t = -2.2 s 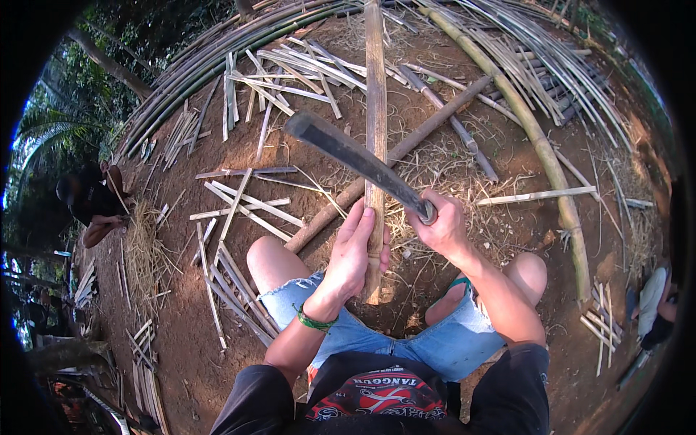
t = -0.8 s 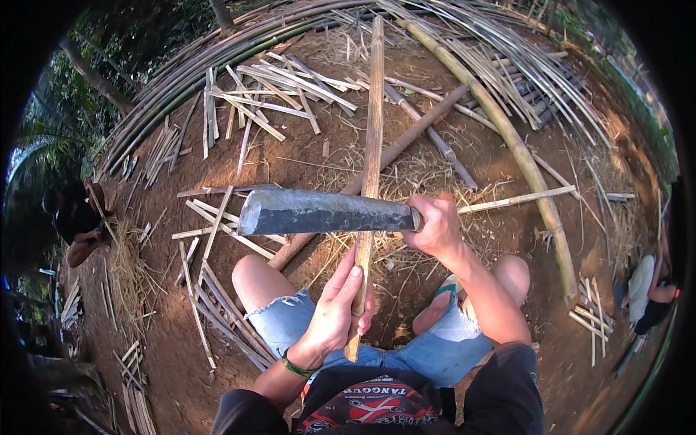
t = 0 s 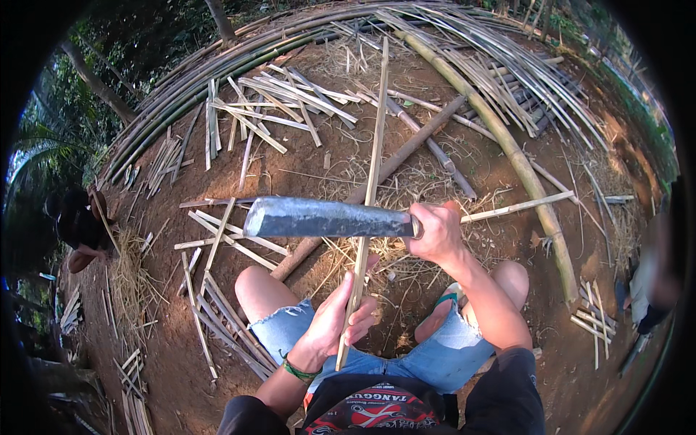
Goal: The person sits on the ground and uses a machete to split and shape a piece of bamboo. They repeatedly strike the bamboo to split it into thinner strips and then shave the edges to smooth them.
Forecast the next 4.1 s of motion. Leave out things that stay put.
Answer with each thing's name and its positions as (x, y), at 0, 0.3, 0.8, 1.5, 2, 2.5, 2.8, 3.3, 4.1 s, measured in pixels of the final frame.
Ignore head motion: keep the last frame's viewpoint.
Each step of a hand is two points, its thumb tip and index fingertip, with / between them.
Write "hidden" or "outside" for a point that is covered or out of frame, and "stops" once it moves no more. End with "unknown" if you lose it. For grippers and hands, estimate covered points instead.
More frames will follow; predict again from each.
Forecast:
machete with orange handle: (355, 221) (369, 179) (398, 141) (448, 108) (375, 215) (363, 232) (385, 169) (375, 218) (399, 146)
split bamboo strip: (371, 196) (380, 208) (394, 216) (404, 235) (392, 206) (377, 202) (381, 213) (381, 208) (374, 220)
left hand: (347, 274)/(373, 262) (350, 282)/(378, 272) (352, 307)/(379, 296) (340, 347)/(363, 334) (347, 297)/(382, 294) (347, 290)/(377, 280) (347, 308)/(374, 295) (350, 299)/(376, 288) (323, 326)/(361, 328)
right hand: (409, 219)/(418, 219) (415, 205)/(425, 205) (438, 183)/(447, 181) (480, 152)/(487, 151) (429, 225)/(438, 217) (420, 238)/(427, 223) (437, 196)/(447, 188) (431, 219)/(438, 209) (456, 166)/(465, 160)

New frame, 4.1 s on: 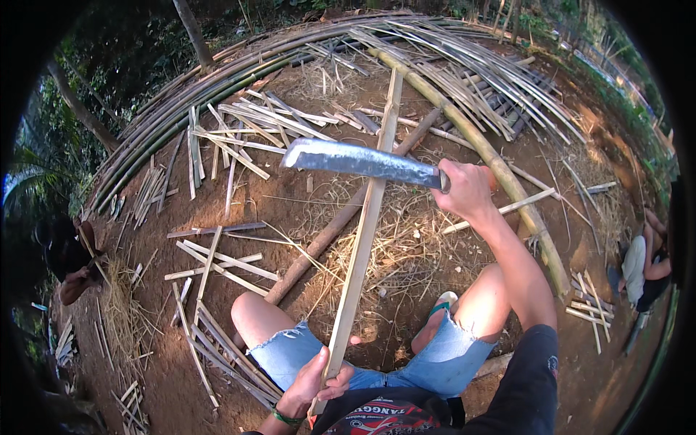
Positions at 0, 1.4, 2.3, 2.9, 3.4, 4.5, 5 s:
machete with orange handle: (383, 165) (449, 114) (366, 211) (361, 216) (365, 197) (384, 173) (388, 177)
split bamboo strip: (363, 239) (378, 263) (366, 254) (358, 260) (353, 267) (351, 255) (355, 262)
left hand: (322, 345)/(360, 344) (322, 346)/(360, 343) (360, 306)/(366, 298) (353, 317)/(362, 301) (352, 319)/(360, 303) (339, 309)/(356, 305) (339, 326)/(356, 321)
right hand: (439, 180)/(447, 173) (421, 157)/(432, 165) (417, 205)/(423, 199) (412, 213)/(417, 208) (411, 212)/(417, 206) (427, 201)/(433, 197) (434, 183)/(440, 179)

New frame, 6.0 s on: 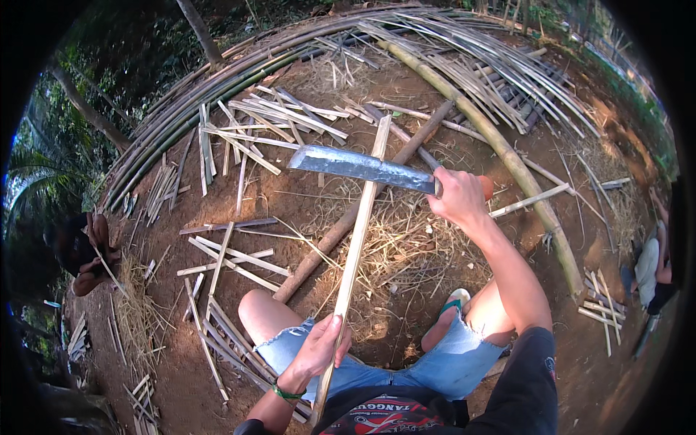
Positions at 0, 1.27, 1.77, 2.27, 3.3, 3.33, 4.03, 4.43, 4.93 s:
machete with orange handle: (384, 172) (361, 240) (433, 133) (358, 240) (463, 174) (462, 170) (356, 191) (402, 141) (455, 141)
split bamboo strip: (352, 263) (345, 263) (347, 273) (349, 269) (304, 262) (306, 259) (340, 253) (351, 270) (327, 251)
left hand: (334, 315)/(346, 331) (327, 303)/(340, 330) (323, 324)/(334, 351) (332, 304)/(344, 331) (288, 293)/(320, 307) (290, 291)/(321, 304) (325, 288)/(351, 285) (329, 313)/(353, 317) (305, 299)/(334, 291)
right hand: (429, 194)/(437, 187) (413, 236)/(417, 227) (459, 173)/(467, 172) (411, 230)/(416, 219) (481, 193)/(491, 198) (480, 192)/(490, 197) (405, 196)/(412, 190) (444, 168)/(452, 168) (476, 174)/(483, 173)

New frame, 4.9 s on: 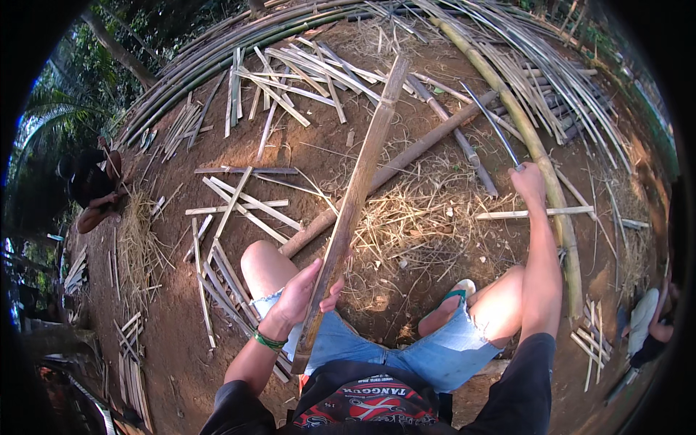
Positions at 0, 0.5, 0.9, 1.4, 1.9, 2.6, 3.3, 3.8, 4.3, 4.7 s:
machete with orange handle: (498, 132) (496, 130) (443, 108) (452, 98) (388, 132) (348, 236) (351, 230) (353, 221) (395, 137) (439, 104)
split bamboo strip: (350, 212) (263, 187) (317, 222) (393, 229) (372, 188) (360, 178) (366, 181) (365, 180) (375, 200) (378, 209)
left hand: (318, 258)/(348, 255) (259, 214)/(274, 196) (307, 216)/(335, 207) (368, 265)/(394, 271) (358, 219)/(374, 211) (349, 216)/(350, 201) (358, 218)/(365, 202) (354, 234)/(359, 216) (356, 265)/(361, 242) (346, 286)/(357, 265)
right hand: (512, 170)/(518, 171) (509, 167)/(517, 169) (445, 154)/(453, 161) (423, 144)/(433, 146) (419, 181)/(426, 182) (404, 225)/(412, 223) (411, 217)/(420, 217) (412, 219)/(420, 220) (441, 177)/(447, 174) (468, 146)/(474, 142)

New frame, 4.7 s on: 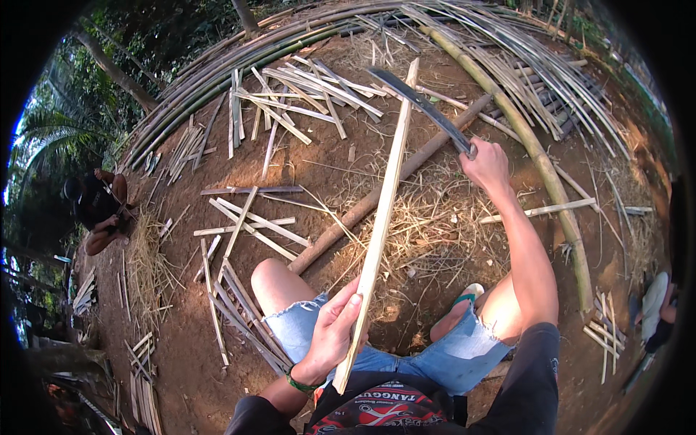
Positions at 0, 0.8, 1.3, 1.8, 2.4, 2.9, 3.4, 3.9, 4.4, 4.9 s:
machete with orange handle: (433, 113) (356, 254) (382, 180) (387, 189) (386, 197) (484, 99) (407, 152) (389, 177) (371, 216) (375, 210)
split bamboo strip: (382, 220) (356, 195) (364, 200) (367, 208) (366, 213) (369, 207) (371, 203) (363, 193) (361, 187) (363, 201)
left hand: (356, 295)/(365, 275) (343, 245)/(355, 231) (347, 264)/(358, 245) (344, 280)/(357, 261) (339, 290)/(353, 271) (337, 297)/(360, 274) (352, 267)/(376, 237) (357, 224)/(353, 206) (358, 230)/(361, 210) (358, 250)/(358, 227)
right hand: (464, 151)/(469, 148) (412, 245)/(418, 233) (438, 198)/(442, 192) (440, 198)/(444, 194) (440, 203)/(444, 197) (492, 147)/(499, 151) (453, 189)/(458, 183) (441, 208)/(445, 198) (428, 216)/(437, 217) (433, 216)/(437, 212)

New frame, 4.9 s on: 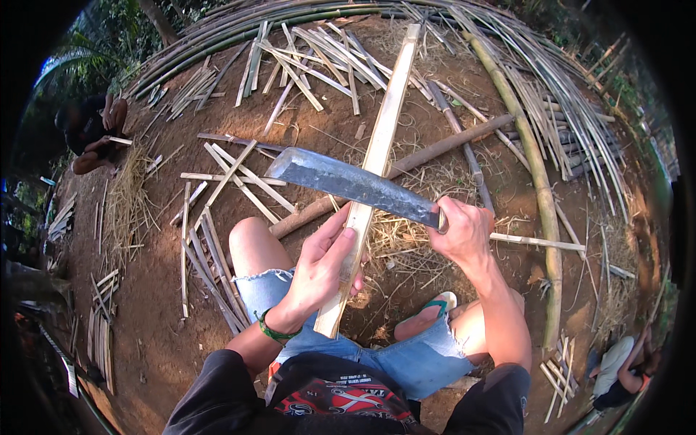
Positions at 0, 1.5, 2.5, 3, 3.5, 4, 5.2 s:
machete with orange handle: (378, 192) (549, 175) (553, 150) (473, 135) (445, 166) (403, 246) (351, 275)
split bamboo strip: (371, 181) (400, 214) (458, 182) (440, 166) (416, 218) (361, 266) (400, 257)
left hand: (354, 230)/(357, 206) (352, 256)/(364, 245) (421, 209)/(442, 205) (412, 183)/(435, 180) (390, 219)/(417, 226) (318, 268)/(335, 268) (355, 262)/(267, 194)
right hand: (435, 215)/(441, 212) (532, 196)/(533, 204) (532, 178)/(531, 183) (488, 191)/(498, 196) (427, 202)/(432, 215) (379, 248)/(380, 260) (400, 326)/(412, 337)

